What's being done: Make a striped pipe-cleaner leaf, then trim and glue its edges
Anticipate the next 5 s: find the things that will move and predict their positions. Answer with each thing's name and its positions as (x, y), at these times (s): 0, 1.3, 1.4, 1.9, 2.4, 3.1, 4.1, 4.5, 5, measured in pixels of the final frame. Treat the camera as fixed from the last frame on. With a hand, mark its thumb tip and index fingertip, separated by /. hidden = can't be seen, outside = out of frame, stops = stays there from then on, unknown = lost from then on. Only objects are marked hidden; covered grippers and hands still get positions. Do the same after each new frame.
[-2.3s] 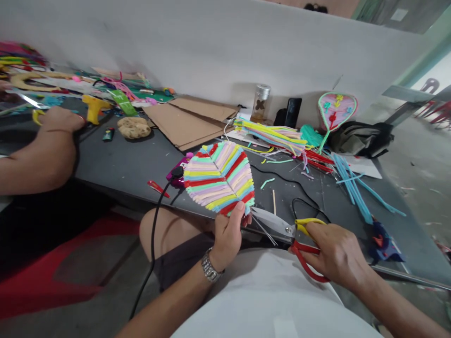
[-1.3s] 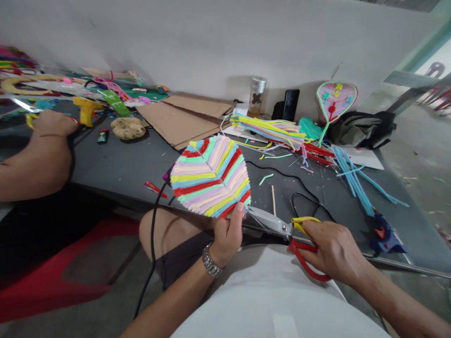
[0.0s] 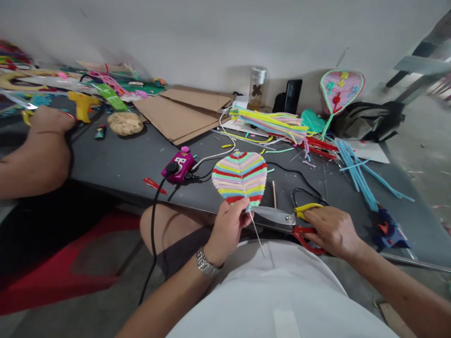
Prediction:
striped pipe-cleaner leaf: (240, 178) (230, 165) (229, 165) (229, 164) (235, 168) (238, 171) (234, 174) (237, 177) (233, 177)
scissors with red and yellow handles: (293, 222) (291, 222) (292, 223) (289, 223) (288, 221) (287, 220) (288, 220) (287, 221) (304, 220)
left hand: (251, 198)/(245, 210) (244, 189)/(241, 206) (244, 190)/(241, 207) (241, 194)/(238, 209) (242, 192)/(239, 202) (252, 190)/(243, 208) (247, 193)/(243, 193) (246, 194)/(243, 196) (247, 190)/(244, 196)
right hand: (300, 229)/(307, 227) (292, 232)/(302, 230) (292, 233)/(302, 229) (292, 231)/(304, 231) (295, 223)/(299, 224) (298, 223)/(298, 227) (287, 229)/(299, 221) (296, 221)/(298, 221) (300, 224)/(313, 229)

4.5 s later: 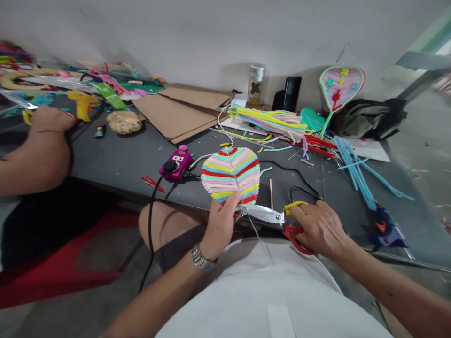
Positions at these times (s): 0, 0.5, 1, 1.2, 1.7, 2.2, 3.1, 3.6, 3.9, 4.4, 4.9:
striped pipe-cleaner leaf: (232, 176) (228, 175) (222, 169) (222, 168) (239, 173) (246, 176) (233, 166) (226, 165) (225, 167) (254, 176) (241, 166)
scissors with red and yellow handles: (283, 220) (299, 219) (289, 224) (288, 223) (286, 225) (286, 223) (286, 222) (282, 221) (279, 221) (287, 219) (286, 217)
left hand: (241, 192)/(238, 194) (242, 188)/(239, 194) (237, 197)/(232, 204) (238, 198)/(233, 208) (242, 191)/(244, 207) (254, 190)/(253, 200) (242, 189)/(241, 214) (241, 190)/(237, 214) (238, 187)/(237, 208) (261, 192)/(251, 203) (250, 188)/(250, 201)
right hand: (291, 219)/(294, 220) (296, 222)/(309, 227) (288, 235)/(306, 234) (288, 234)/(304, 234) (289, 227)/(303, 234) (284, 227)/(297, 232) (287, 229)/(302, 230) (282, 230)/(296, 230) (287, 225)/(293, 231) (294, 220)/(295, 226) (287, 222)/(297, 221)

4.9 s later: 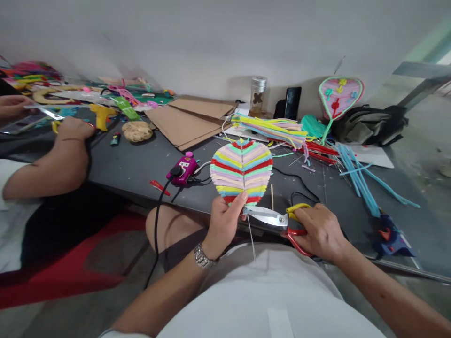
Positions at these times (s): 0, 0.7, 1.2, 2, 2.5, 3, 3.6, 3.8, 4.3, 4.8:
striped pipe-cleaner leaf: (242, 172) (245, 182) (225, 167) (218, 169) (208, 170) (207, 170) (214, 170) (210, 168) (212, 170) (216, 171)
left hand: (249, 192)/(250, 205) (250, 192)/(247, 203) (237, 188)/(237, 209) (235, 189)/(239, 206) (238, 193)/(239, 200) (235, 193)/(237, 202) (238, 192)/(237, 198) (237, 192)/(238, 200) (238, 192)/(238, 197) (240, 192)/(239, 195)
right hand: (287, 226)/(297, 226) (299, 215)/(299, 220) (290, 226)/(301, 230) (292, 220)/(296, 225) (286, 220)/(295, 223) (283, 227)/(290, 231) (280, 227)/(297, 234) (283, 234)/(297, 230) (282, 230)/(297, 223) (283, 230)/(300, 225)

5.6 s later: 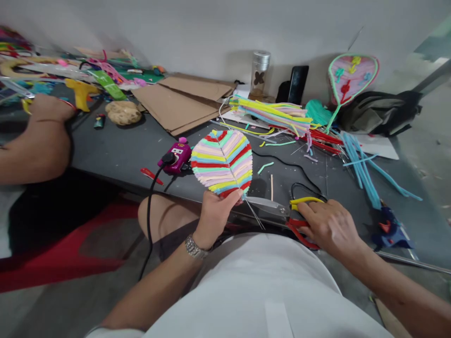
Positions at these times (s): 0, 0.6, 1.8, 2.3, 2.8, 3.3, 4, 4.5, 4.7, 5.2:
striped pipe-cleaner leaf: (223, 162) (222, 161) (223, 163) (220, 162) (215, 164) (215, 162) (207, 158) (225, 161) stops
scissors with red and yellow handles: (288, 212) (291, 215) (292, 214) (292, 215) (288, 219) (282, 228) (288, 214) (285, 215) (289, 212) (292, 212)
left hand: (242, 191)/(241, 196) (244, 188)/(242, 193) (244, 191)/(243, 197) (243, 190)/(242, 196) (243, 194)/(242, 199) (241, 188)/(239, 194) (243, 189)/(240, 191) (246, 185)/(239, 185) (245, 185)/(243, 189) (250, 194)/(251, 197)
right hand: (299, 217)/(301, 215) (290, 224)/(304, 218) (299, 221)/(304, 215) (294, 225)/(304, 218) (296, 225)/(301, 226) (278, 241)/(288, 244) (284, 224)/(300, 223) (285, 222)/(297, 229) (299, 217)/(301, 220) (303, 216)/(304, 220)

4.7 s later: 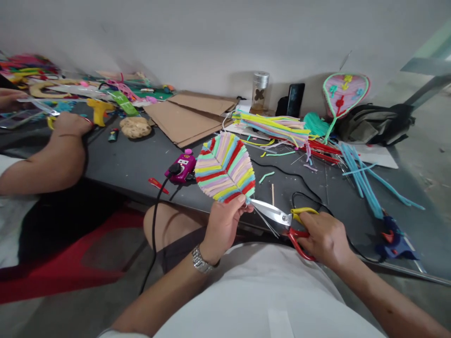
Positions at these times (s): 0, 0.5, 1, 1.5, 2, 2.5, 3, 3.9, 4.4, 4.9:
striped pipe-cleaner leaf: (225, 169) (226, 169) (221, 168) (222, 166) (221, 168) (225, 171) (220, 174) (218, 175) (222, 176) (225, 176)
scissors with red and yellow handles: (290, 221) (291, 220) (285, 227) (285, 230) (292, 217) (291, 215) (286, 215) (282, 215) stops
left hand: (247, 194)/(245, 198) (251, 202)/(252, 206) (247, 204)/(250, 213) (248, 201)/(248, 214) (249, 199)/(248, 212) (253, 204)/(251, 207) (245, 201)/(246, 208) (243, 198)/(244, 204) (246, 204)/(246, 218) (239, 207)/(236, 217)
right hand: (300, 226)/(302, 229) (304, 225)/(305, 229) (286, 234)/(299, 239) (282, 243)/(297, 241) (293, 226)/(306, 226) (291, 226)/(305, 222) (288, 225)/(302, 222) (283, 225)/(298, 225) (279, 223)/(292, 212) (282, 225)/(294, 215)

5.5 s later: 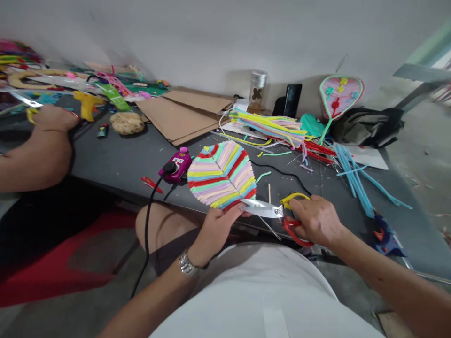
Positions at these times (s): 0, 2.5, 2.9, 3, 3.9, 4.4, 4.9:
striped pipe-cleaner leaf: (223, 176) (219, 181) (220, 182) (220, 181) (213, 187) (204, 194) (222, 206)
scissors with red and yellow handles: (281, 212) (315, 186) stops
left hand: (245, 204)/(248, 218) (251, 211)/(248, 218) (248, 214)/(243, 226) (250, 211)/(243, 228) (248, 210)/(243, 211) (241, 215)/(238, 214) (242, 213)/(240, 208)
right hand: (292, 213)/(293, 214) (259, 212)/(256, 218) (259, 211)/(258, 222) (259, 212)/(257, 220) (255, 210)/(255, 212) (252, 208)/(252, 209) (253, 208)/(253, 214)

